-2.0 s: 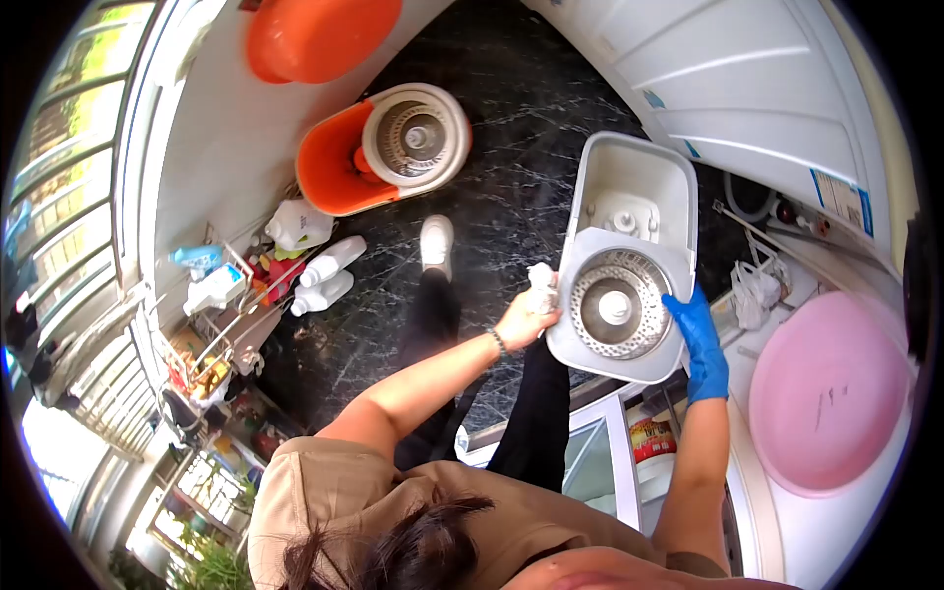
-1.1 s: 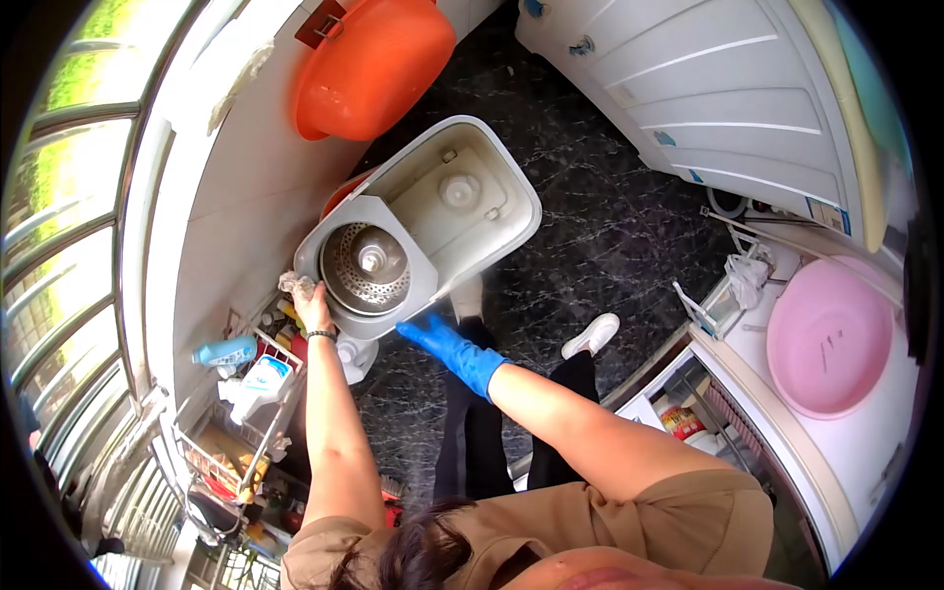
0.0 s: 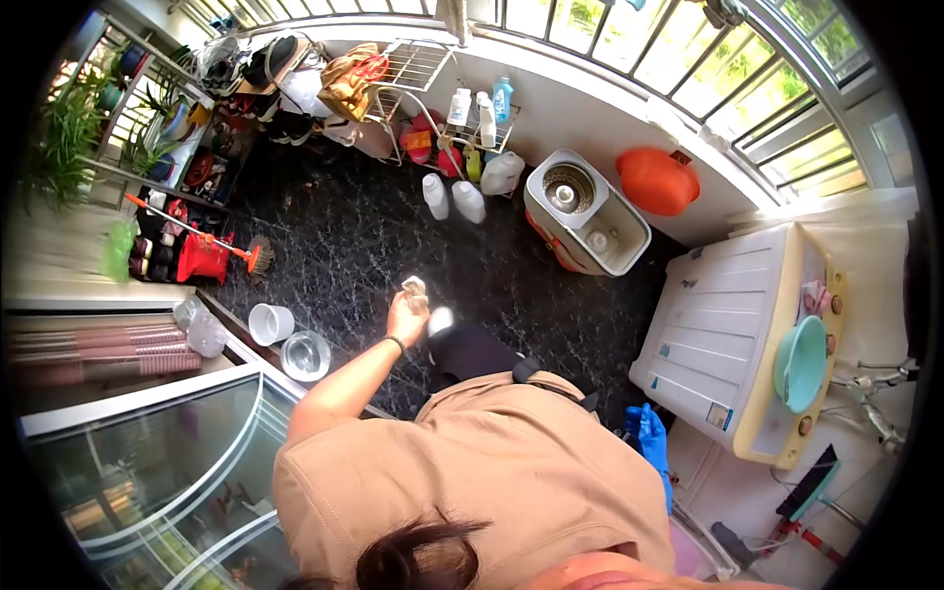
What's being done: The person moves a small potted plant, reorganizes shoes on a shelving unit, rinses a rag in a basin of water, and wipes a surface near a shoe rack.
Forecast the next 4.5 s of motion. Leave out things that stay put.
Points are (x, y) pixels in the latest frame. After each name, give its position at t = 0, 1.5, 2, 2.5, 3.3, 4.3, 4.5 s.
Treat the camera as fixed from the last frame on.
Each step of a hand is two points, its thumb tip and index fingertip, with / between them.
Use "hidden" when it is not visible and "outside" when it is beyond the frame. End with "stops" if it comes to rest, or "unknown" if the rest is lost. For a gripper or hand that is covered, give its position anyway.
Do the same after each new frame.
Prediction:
crumpled beige rag: (415, 291) (262, 344) (244, 322) (221, 291) (351, 252) (279, 314) (259, 295)
left hand: (429, 303)/(426, 293) (271, 334)/(274, 347) (248, 311)/(256, 323) (223, 278)/(229, 284) (333, 247)/(341, 239) (273, 302)/(279, 301) (254, 284)/(260, 287)
right hand: (647, 405)/(631, 409) (284, 171)/(294, 168) (220, 174)/(226, 173) (201, 195)/(203, 191) (215, 313)/(215, 309) (170, 239)/(174, 236) (161, 228)/(165, 227)

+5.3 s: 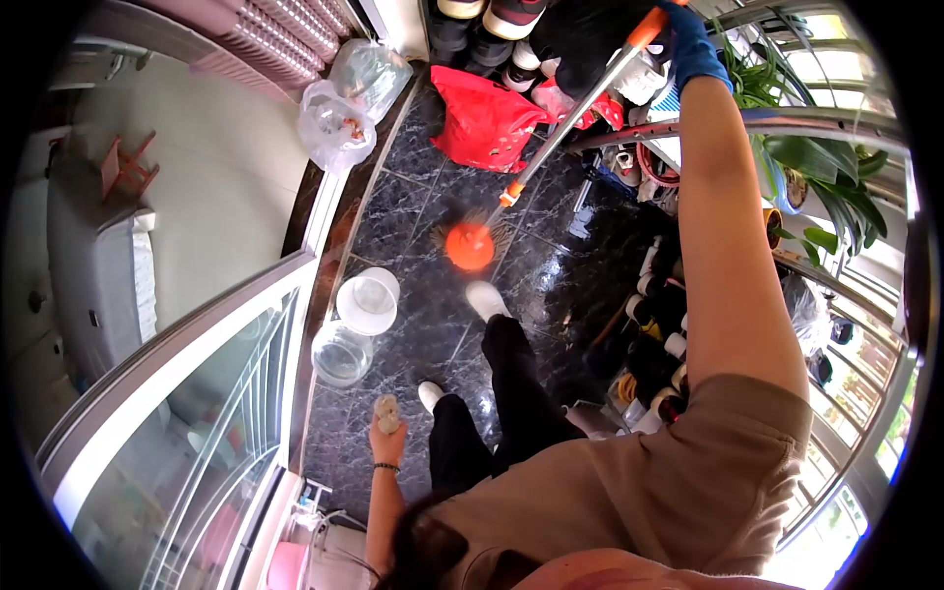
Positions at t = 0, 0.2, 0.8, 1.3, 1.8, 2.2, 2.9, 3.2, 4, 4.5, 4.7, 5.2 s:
crumpled beige rag: (386, 413) (390, 407) (334, 582) outside (507, 495) (511, 508) (514, 509) (474, 577) (548, 584) (587, 532) (575, 541) outside
orange long-handled floor brush: (565, 128) (557, 128) (406, 426) (462, 471) (520, 309) (546, 338) (553, 398) (496, 471) (582, 408) (590, 401) (561, 417) (522, 401)
left hand: (401, 424)/(389, 409) (407, 416)/(394, 399) (348, 586)/(355, 574) outside (540, 486)/(540, 485) (553, 502)/(554, 487) (535, 511)/(536, 509) (485, 581)/(485, 582) (580, 567)/(590, 563) (608, 527)/(616, 521) (595, 540)/(598, 536) outside
right hand: outside/(655, 2) outside (389, 448)/(385, 439) (447, 500)/(436, 488) (513, 332)/(515, 321) (544, 365)/(545, 349) (549, 422)/(556, 420) (485, 492)/(491, 488) (585, 428)/(589, 424) (594, 411)/(599, 415) (571, 423)/(571, 425) (514, 411)/(521, 395)

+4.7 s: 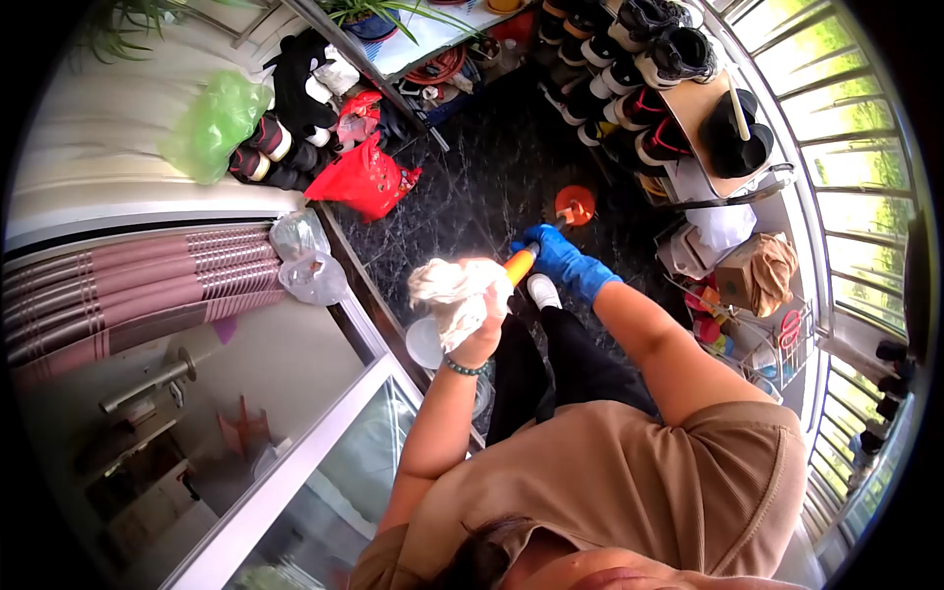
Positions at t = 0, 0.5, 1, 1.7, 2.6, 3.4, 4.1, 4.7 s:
crumpled beige rag: (454, 295) (315, 367) (464, 94) (424, 82) outside (382, 71) (398, 60) (437, 101)
orange long-handled floor brush: (533, 249) (440, 260) (500, 78) (486, 89) (406, 159) (366, 73) (394, 73) (387, 70)
left hand: (506, 282)/(505, 275) (359, 363)/(365, 321) (541, 96)/(521, 60) (479, 64)/(470, 59) outside (389, 69)/(377, 62) (396, 58)/(390, 45) (453, 101)/(454, 97)
right hand: (517, 242)/(525, 244) (435, 275)/(434, 262) (476, 102)/(479, 97) (471, 108)/(479, 107) (397, 144)/(391, 136) (487, 110)/(488, 109) (523, 87)/(522, 83) (514, 2)/outside

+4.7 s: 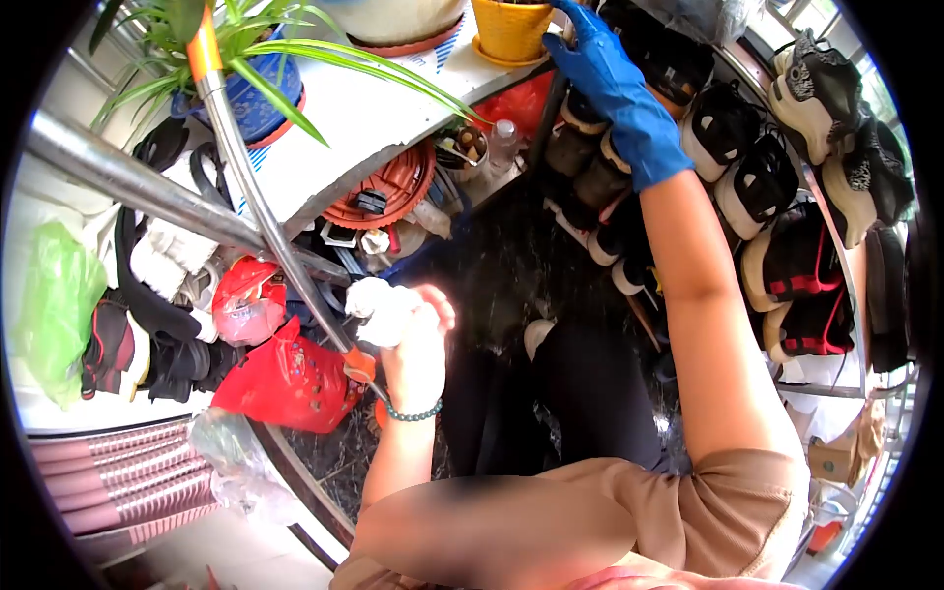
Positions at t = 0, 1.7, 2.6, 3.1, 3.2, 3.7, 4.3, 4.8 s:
crumpled beige rag: (383, 311) hidden (477, 266) (472, 279) (473, 280) (467, 294) (470, 293) (480, 272)
small plant in yellow pot: (510, 27) hidden (524, 217) stops
clear plastic bottle: (501, 147) (501, 147) (501, 147) (501, 147) (501, 147) (493, 157) (475, 177) (470, 177)

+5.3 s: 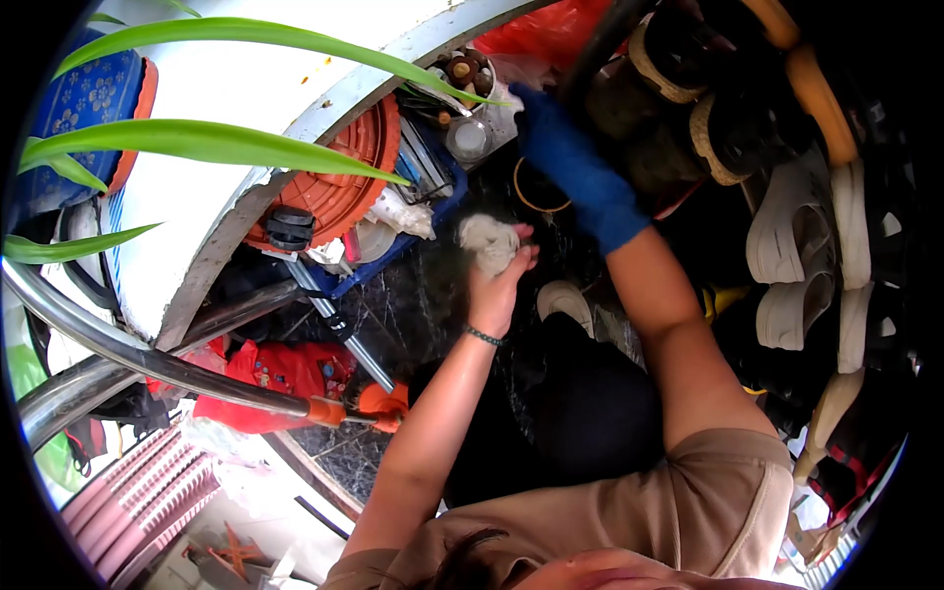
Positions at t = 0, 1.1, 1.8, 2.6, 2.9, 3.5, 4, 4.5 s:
crumpled beige rag: (488, 242) (488, 257) (542, 230) (569, 171) (583, 158) (580, 159) (580, 159) (568, 175)
small plant in yellow pot: (540, 184) (540, 184) (540, 184) (537, 146) stops
left hand: (526, 247)/(524, 229) (509, 253)/(507, 237) (526, 243)/(526, 219) (540, 173)/(546, 166) (557, 166)/(559, 161) (554, 167)/(556, 162) (554, 166)/(555, 161) (544, 182)/(546, 175)

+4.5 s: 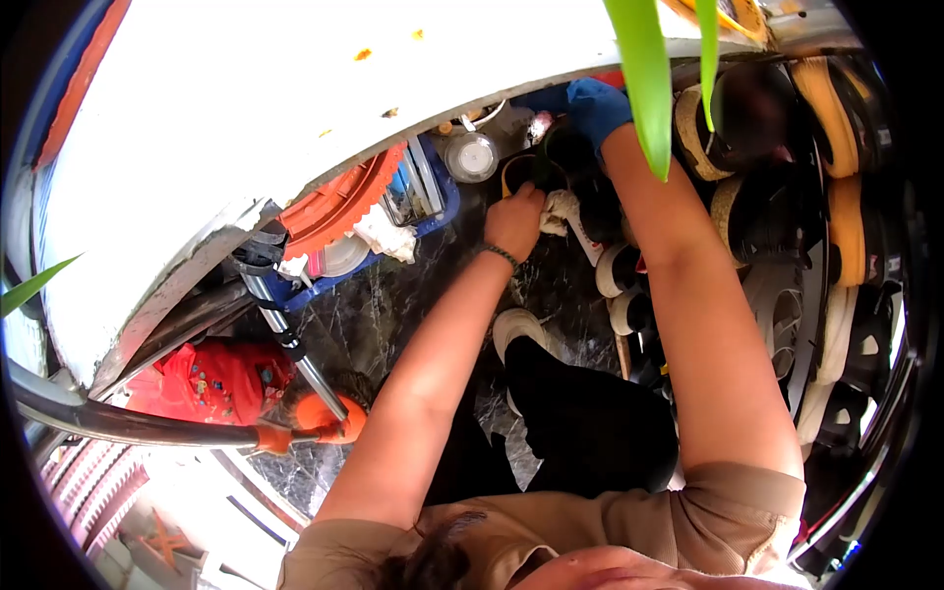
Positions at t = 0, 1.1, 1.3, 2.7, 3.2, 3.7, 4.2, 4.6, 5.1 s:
crumpled beige rag: (559, 211) (483, 335) (479, 347) (474, 351) (453, 350) (443, 337) (430, 337) (436, 344) (435, 349)
small plant in yellow pot: (531, 177) (525, 215) (525, 214) hidden hidden hidden hidden hidden hidden
left hand: (532, 212)/(536, 206) (478, 337)/(477, 320) (478, 350)/(476, 332) (457, 356)/(457, 341) (445, 356)/(441, 337) (438, 341)/(431, 321) (424, 341)/(418, 322) (429, 344)/(425, 326) (428, 347)/(422, 332)
right hand: (553, 97)/(550, 95) (566, 234)/(567, 228) (535, 234)/(523, 234) unknown

